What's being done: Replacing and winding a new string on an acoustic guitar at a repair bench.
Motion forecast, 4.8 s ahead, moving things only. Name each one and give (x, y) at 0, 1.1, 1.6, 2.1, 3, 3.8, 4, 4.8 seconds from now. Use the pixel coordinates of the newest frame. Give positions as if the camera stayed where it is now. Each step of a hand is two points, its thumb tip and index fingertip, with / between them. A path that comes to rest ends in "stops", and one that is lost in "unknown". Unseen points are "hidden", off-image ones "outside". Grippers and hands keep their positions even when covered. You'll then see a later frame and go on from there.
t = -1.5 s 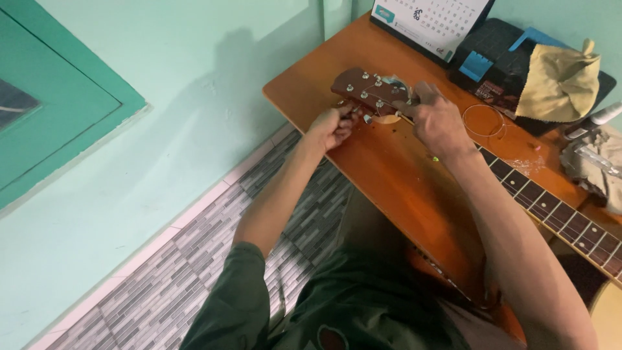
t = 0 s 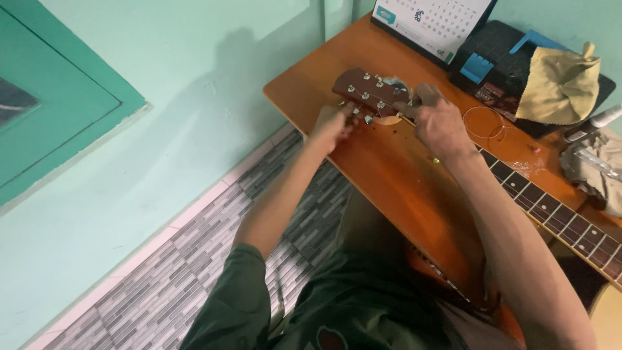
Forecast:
left hand: (354, 105)/(357, 115) (352, 104)/(358, 114) (354, 106)/(360, 115) (352, 108)/(357, 114) (357, 105)/(357, 121) (352, 105)/(360, 114) (360, 116)/(355, 112) (356, 104)/(356, 118)

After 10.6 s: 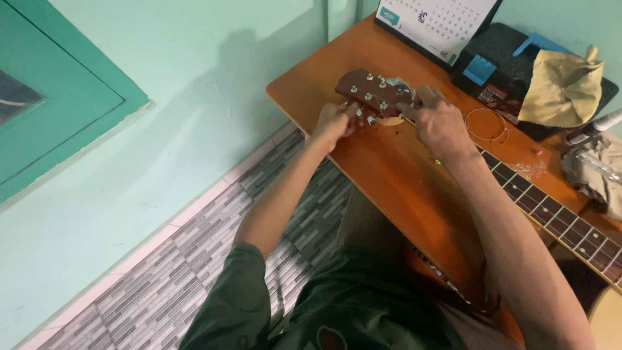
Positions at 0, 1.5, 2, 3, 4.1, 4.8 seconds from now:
left hand: (356, 107)/(359, 116) (360, 111)/(353, 120) (360, 116)/(357, 110) (357, 108)/(359, 122) (371, 83)/(383, 68) (363, 86)/(380, 58)
right hand: (416, 110)/(401, 115) (419, 117)/(404, 113) (416, 109)/(411, 112) (419, 108)/(415, 117) (414, 109)/(418, 114) (410, 109)/(400, 104)

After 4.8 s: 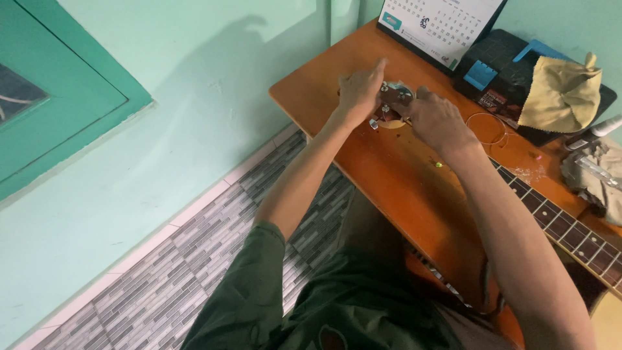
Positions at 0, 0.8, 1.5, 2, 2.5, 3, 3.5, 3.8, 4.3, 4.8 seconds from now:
left hand: (365, 88)/(382, 61) (367, 78)/(382, 72) (370, 88)/(379, 72) (361, 119)/(360, 109) (359, 114)/(358, 122) (362, 113)/(357, 124) (364, 117)/(357, 124) (356, 110)/(360, 119) stops
right hand: (411, 111)/(401, 106) (414, 115)/(407, 112) (406, 112)/(414, 111) (423, 109)/(421, 123) (422, 110)/(416, 119) stops

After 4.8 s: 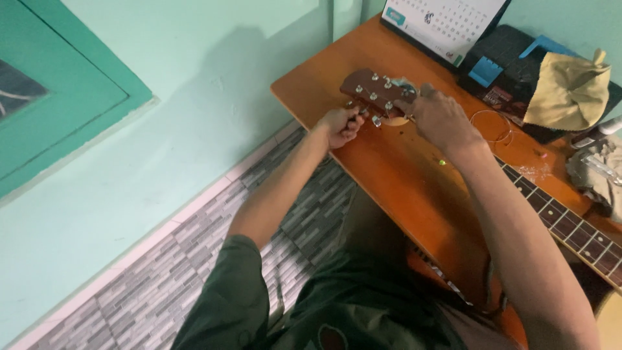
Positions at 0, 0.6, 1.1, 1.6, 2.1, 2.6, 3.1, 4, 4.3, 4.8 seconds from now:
left hand: (360, 108)/(362, 119) (359, 110)/(367, 119) (359, 111)/(365, 117) (359, 110)/(366, 117) (368, 112)/(359, 113) (368, 112)/(362, 114) (370, 111)/(365, 116) (361, 110)/(365, 115) (370, 117)/(365, 109) (360, 107)/(361, 119)

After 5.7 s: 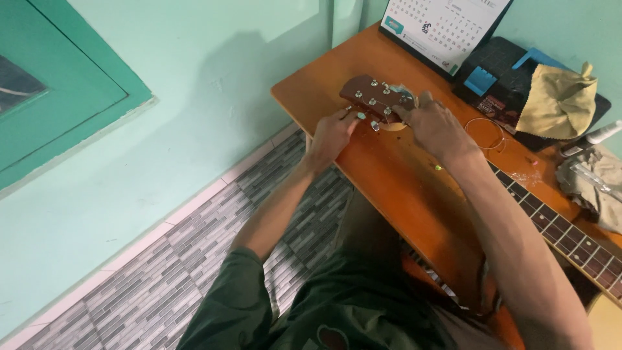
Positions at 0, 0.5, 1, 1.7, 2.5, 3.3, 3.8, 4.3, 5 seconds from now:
left hand: (358, 120)/(357, 114) (363, 123)/(362, 112) (362, 114)/(361, 126) (364, 113)/(361, 127) (369, 121)/(362, 109) (368, 119)/(363, 121) (363, 113)/(361, 115) (366, 113)/(363, 130) (362, 110)/(363, 124)
right hand: (417, 118)/(402, 119) (434, 132)/(418, 114) (427, 129)/(421, 121) (428, 131)/(422, 123) (403, 129)/(386, 104) (404, 135)/(391, 106) (417, 139)/(406, 113) (413, 135)/(401, 112) (401, 134)/(386, 102)

